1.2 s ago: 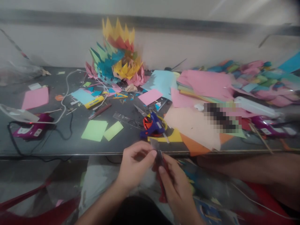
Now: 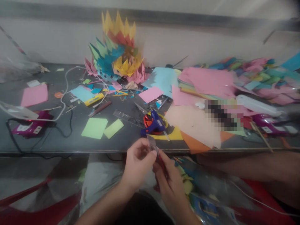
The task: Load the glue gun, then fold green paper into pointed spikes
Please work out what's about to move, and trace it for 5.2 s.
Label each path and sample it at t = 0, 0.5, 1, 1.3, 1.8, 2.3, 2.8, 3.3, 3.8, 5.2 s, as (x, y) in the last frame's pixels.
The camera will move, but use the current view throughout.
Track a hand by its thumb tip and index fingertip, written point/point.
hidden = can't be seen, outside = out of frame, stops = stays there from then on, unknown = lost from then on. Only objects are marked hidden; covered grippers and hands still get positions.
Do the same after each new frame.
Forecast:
left hand: (156, 151)/(152, 152) (154, 149)/(152, 151) (154, 149)/(151, 151) (152, 148)/(150, 151) (153, 149)/(153, 146) (153, 147)/(155, 145) (152, 145)/(154, 147) (150, 144)/(152, 148) (147, 143)/(149, 146) (148, 141)/(150, 143)
right hand: (154, 164)/(151, 148) (153, 164)/(150, 147) (153, 163)/(148, 148) (153, 163)/(148, 148) (155, 164)/(153, 146) (158, 163)/(157, 145) (159, 162)/(156, 144) (158, 162)/(157, 145) (157, 161)/(156, 143) (156, 160)/(154, 141)

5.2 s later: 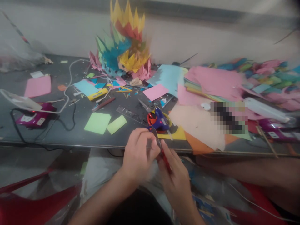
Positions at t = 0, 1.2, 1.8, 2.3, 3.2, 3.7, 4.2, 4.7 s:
red utility knife: (162, 153) (173, 162) (172, 159) (167, 158) (191, 145) (195, 141) (188, 143) (194, 140)
blue hot glue gun: (159, 120) (159, 120) (159, 120) (159, 120) (159, 120) (157, 121) (157, 129) (160, 129)
left hand: (154, 140)/(155, 141) (165, 148)/(169, 148) (163, 144)/(166, 146) (156, 145)/(158, 149) (153, 132)/(153, 134) (149, 129)/(148, 123) (144, 138)/(143, 130) (145, 137)/(146, 131)
right hand: (160, 158)/(159, 139) (173, 161)/(169, 145) (167, 162)/(167, 145) (164, 161)/(163, 146) (184, 146)/(185, 131) (189, 141)/(189, 129) (199, 153)/(187, 139) (207, 147)/(186, 138)

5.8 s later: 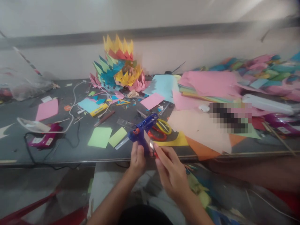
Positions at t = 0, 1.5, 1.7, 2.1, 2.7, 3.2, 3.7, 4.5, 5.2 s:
red utility knife: (154, 150) (152, 142) (152, 140) (151, 139) (150, 141) (151, 140) (150, 138) (154, 133) (152, 135)
blue hot glue gun: (142, 129) (139, 129) (139, 128) (138, 127) (135, 128) (136, 128) (136, 127) (136, 127) (139, 129)
left hand: (140, 145)/(148, 145) (137, 141)/(145, 147) (137, 140)/(145, 148) (136, 139)/(145, 146) (135, 141)/(144, 145) (135, 140)/(144, 144) (134, 139)/(143, 143) (135, 137)/(144, 144) (139, 140)/(143, 142)
right hand: (158, 160)/(153, 143) (156, 150)/(151, 137) (156, 149)/(149, 137) (154, 149)/(149, 137) (153, 149)/(147, 137) (155, 148)/(149, 136) (153, 147)/(147, 135) (156, 142)/(151, 130) (156, 144)/(150, 132)

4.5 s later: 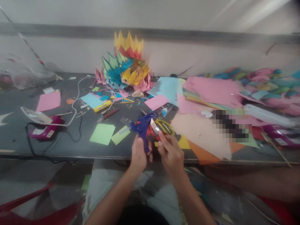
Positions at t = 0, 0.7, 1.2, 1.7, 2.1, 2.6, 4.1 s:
red utility knife: (160, 134) (158, 136) (163, 139) (171, 141) (174, 144) (178, 145) (180, 135)
blue hot glue gun: (142, 126) (146, 129) (148, 131) (152, 134) (155, 135) (158, 134) (149, 134)
left hand: (141, 136)/(149, 145) (145, 140)/(147, 142) (147, 142)/(148, 143) (149, 145)/(151, 146) (150, 148)/(151, 148) (152, 150)/(151, 144) (146, 146)/(148, 148)
right hand: (161, 143)/(157, 131) (162, 146)/(157, 132) (167, 148)/(161, 135) (176, 149)/(168, 136) (181, 151)/(171, 138) (186, 151)/(175, 138) (182, 143)/(177, 129)

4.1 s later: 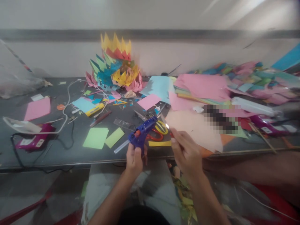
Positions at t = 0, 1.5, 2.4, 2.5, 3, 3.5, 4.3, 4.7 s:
red utility knife: (171, 132) (155, 138) (160, 138) (160, 139) (158, 139) (159, 139) (160, 138) (157, 138)
blue hot glue gun: (141, 134) (135, 132) (135, 134) (135, 134) (135, 133) (134, 133) (132, 131) (136, 130)
left hand: (138, 146)/(141, 148) (133, 144)/(141, 147) (134, 146)/(139, 148) (134, 146)/(138, 148) (133, 146)/(137, 148) (133, 146)/(137, 148) (130, 142)/(139, 146) (131, 141)/(142, 160)
right hand: (172, 140)/(167, 127) (158, 146)/(152, 134) (166, 147)/(157, 135) (166, 146)/(158, 134) (163, 148)/(156, 135) (164, 147)/(156, 135) (165, 145)/(158, 132) (161, 146)/(154, 133)

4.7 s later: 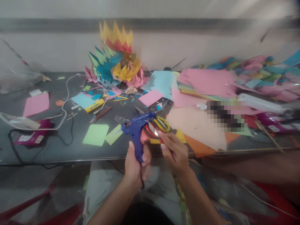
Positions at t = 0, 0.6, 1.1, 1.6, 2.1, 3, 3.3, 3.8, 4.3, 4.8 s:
red utility knife: (159, 136) (161, 136) (163, 136) (163, 133) (162, 136) (170, 136) (171, 138) (174, 136) (177, 134) (170, 135)
left hand: (132, 139)/(143, 159) (133, 139)/(144, 159) (132, 138)/(143, 157) (136, 141)/(144, 159) (132, 141)/(145, 154) (134, 143)/(143, 147) (135, 144)/(143, 149) (135, 144)/(143, 148) (132, 139)/(141, 148) (131, 140)/(141, 146)
right hand: (163, 144)/(156, 131) (165, 143)/(160, 130) (167, 143)/(162, 130) (165, 140)/(161, 127) (167, 144)/(159, 131) (175, 143)/(167, 130) (177, 144)/(166, 132) (181, 141)/(169, 131) (181, 139)/(172, 128) (174, 142)/(164, 131)

